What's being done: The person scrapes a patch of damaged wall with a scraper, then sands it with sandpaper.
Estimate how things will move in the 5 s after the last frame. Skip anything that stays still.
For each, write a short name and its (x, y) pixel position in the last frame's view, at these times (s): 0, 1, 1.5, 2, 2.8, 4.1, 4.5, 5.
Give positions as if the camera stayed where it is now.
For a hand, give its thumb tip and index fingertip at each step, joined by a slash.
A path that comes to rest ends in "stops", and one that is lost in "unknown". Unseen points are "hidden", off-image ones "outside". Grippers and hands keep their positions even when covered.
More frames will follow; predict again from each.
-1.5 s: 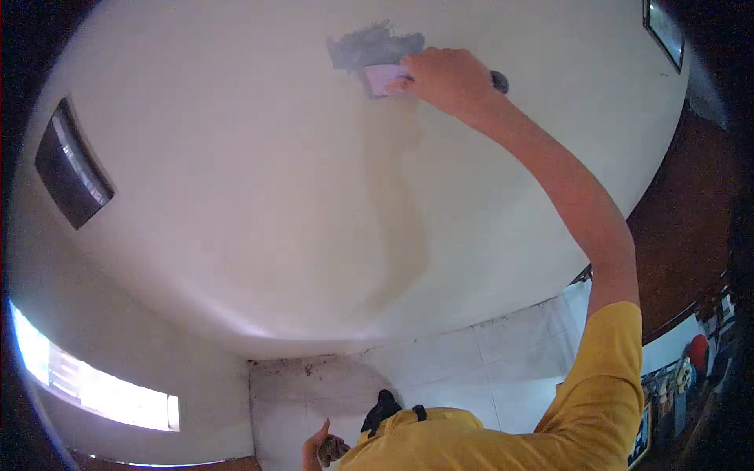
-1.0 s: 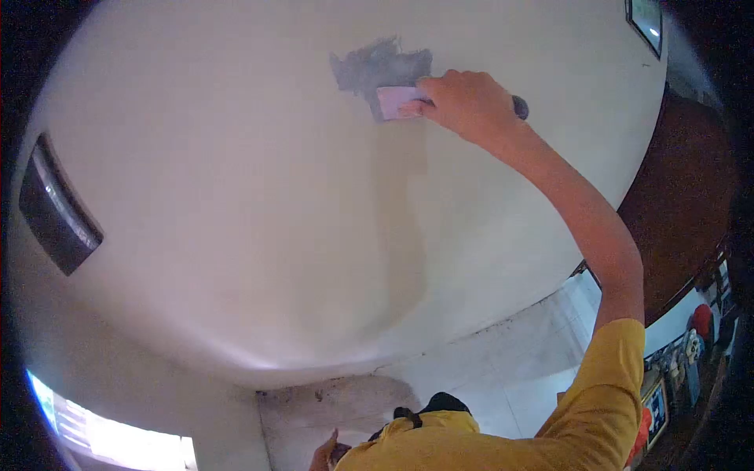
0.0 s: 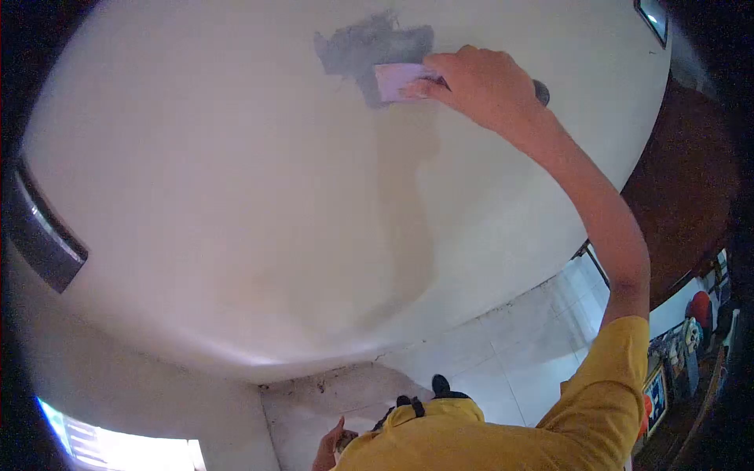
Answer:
metal scraper with dark handle: (419, 77) (410, 65) (400, 59) (389, 62) (382, 68) hidden (454, 373) (467, 371)
crumpled brown sandpaper: (346, 440) (350, 438) (346, 433) (344, 436) (348, 442) hidden (355, 422) (380, 442)
left hand: (327, 416)/(353, 430) (330, 415)/(356, 428) (326, 409)/(352, 423) (326, 410)/(351, 424) (328, 418)/(353, 431) (331, 412)/(356, 425) (338, 397)/(360, 412) (360, 422)/(385, 433)
right hand: (409, 93)/(439, 79) (408, 78)/(442, 62) (395, 76)/(421, 53) (401, 74)/(426, 55) (402, 68)/(421, 51) (480, 403)/(482, 405) (454, 373)/(460, 375) (456, 364)/(457, 361)

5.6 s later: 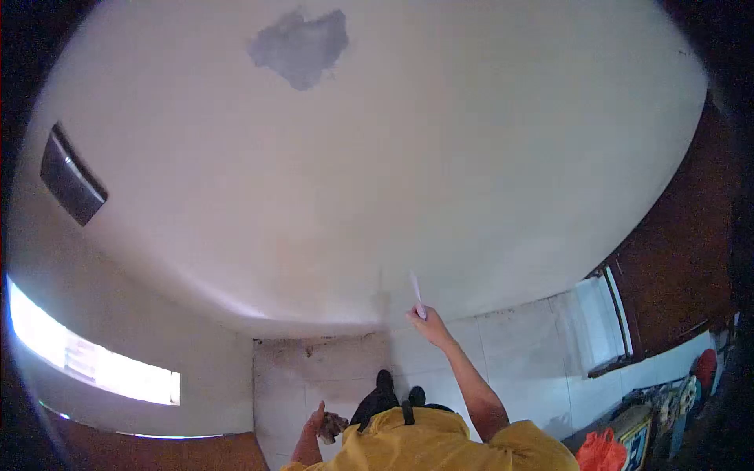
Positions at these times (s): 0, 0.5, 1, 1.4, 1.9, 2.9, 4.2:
metal scraper with dark handle: (418, 299) (400, 291) (390, 281) (357, 252) (360, 167) (457, 373) (330, 70)
crumpled brown sandpaper: (332, 426) (330, 417) (310, 405) (313, 396) (312, 396) (309, 397) (305, 394)
left hand: (320, 401)/(340, 416) (318, 393)/(335, 406) (301, 379)/(316, 395) (302, 371)/(318, 386) unknown
right hand: (409, 313)/(414, 317) (398, 306)/(402, 308) (397, 282)/(385, 288) (346, 259)/(350, 270) (348, 172)/(356, 192) (448, 362)/(448, 360) (340, 73)/(368, 66)

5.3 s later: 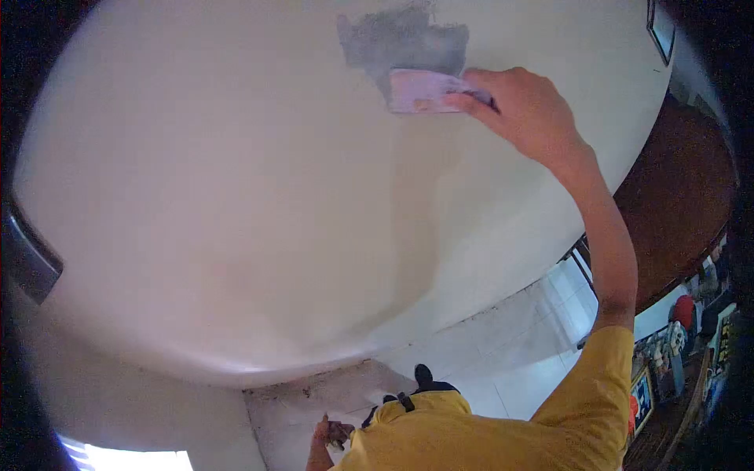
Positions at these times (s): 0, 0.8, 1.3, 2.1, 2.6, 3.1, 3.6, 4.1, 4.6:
metal scraper with dark handle: (438, 89) (425, 93) (430, 96) (394, 97) (393, 87) (410, 100) (419, 117) (426, 110) (433, 107)
right hand: (449, 103)/(472, 95) (441, 106)/(465, 97) (435, 111)/(451, 95) (402, 106)/(434, 84) (400, 96)/(430, 75) (407, 118)/(440, 102) (411, 131)/(441, 128) (417, 125)/(449, 120) (421, 122)/(451, 115)

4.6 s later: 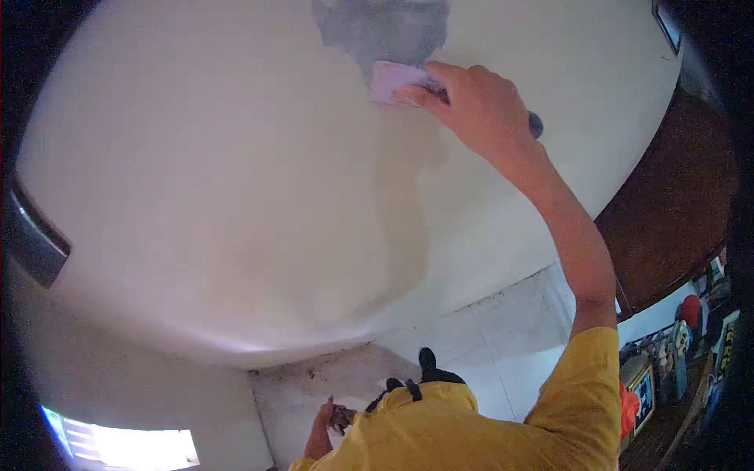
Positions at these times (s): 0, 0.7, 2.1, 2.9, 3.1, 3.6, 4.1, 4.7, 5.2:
metal scraper with dark handle: (415, 79) (415, 71) (420, 64) (397, 71) (407, 66) (401, 66) (421, 62) (401, 66) (416, 88)
right hand: (400, 94)/(436, 87) (405, 85)/(442, 74) (402, 84)/(441, 69) (398, 87)/(434, 73) (391, 86)/(426, 70) (397, 87)/(432, 75) (404, 86)/(440, 71) (394, 83)/(430, 71) (412, 105)/(441, 99)

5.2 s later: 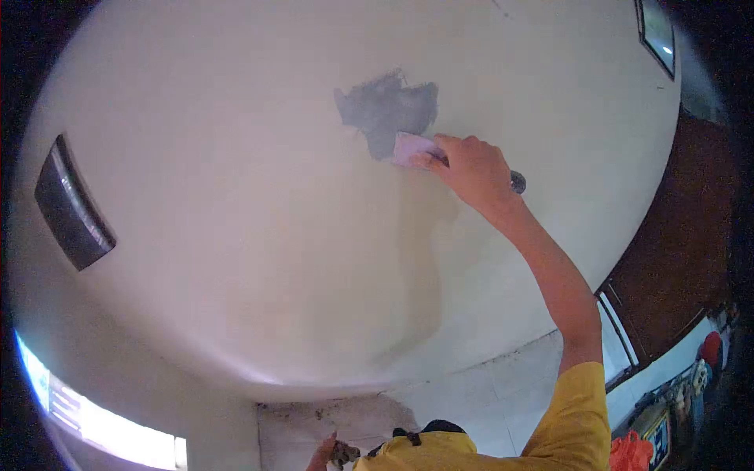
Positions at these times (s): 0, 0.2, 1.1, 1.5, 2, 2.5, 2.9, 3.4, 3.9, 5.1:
metal scraper with dark handle: (425, 147) (408, 146) (404, 134) (374, 172) (452, 326) (476, 379) (422, 346) (448, 164) (437, 133) (430, 136)
crumpled brown sandpaper: (343, 453) (345, 464) (334, 456) (323, 451) (337, 442) (353, 432) (364, 430) (367, 438) (369, 433) (362, 438)
left hand: (332, 429)/(345, 442) (337, 437)/(350, 450) (327, 431)/(340, 443) (321, 426)/(327, 436) (333, 401)/(340, 414) (348, 401)/(353, 416) (352, 409)/(360, 421) (354, 416)/(363, 428) (356, 409)/(368, 422) (348, 413)/(364, 429)
right hand: (422, 160)/(444, 156) (411, 154)/(437, 147) (411, 144)/(437, 134) (371, 184)/(398, 177) (478, 439)/(482, 438) (468, 383)/(467, 380) (427, 351)/(415, 346) (473, 183)/(452, 162) (459, 132)/(447, 124) (444, 148)/(426, 125)

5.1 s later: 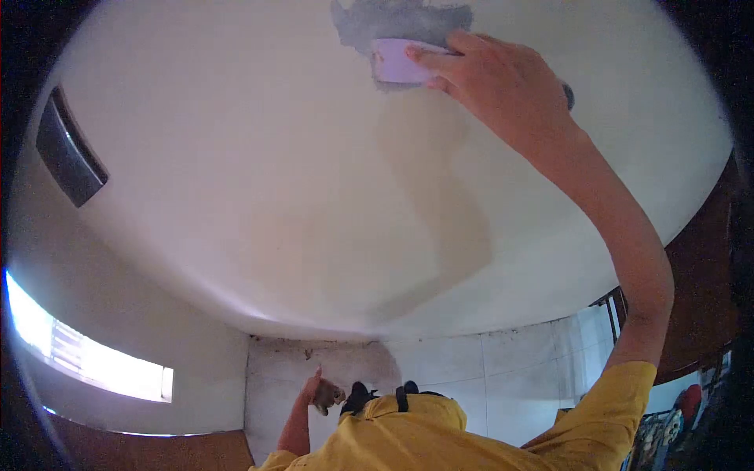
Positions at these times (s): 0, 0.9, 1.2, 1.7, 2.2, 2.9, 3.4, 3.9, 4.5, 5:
metal scraper with dark handle: (417, 65) (382, 59) (387, 56) (366, 48) (376, 33) (381, 24) (352, 18) (347, 12) (335, 11) (344, 10)
right hand: (439, 84)/(413, 49) (407, 70)/(380, 39) (404, 66)/(380, 39) (397, 58)/(372, 30) (401, 45)/(374, 18) (395, 35)/(374, 12) (367, 30)/(347, 9) (360, 26)/(341, 1) (356, 19)/outside (366, 18)/outside

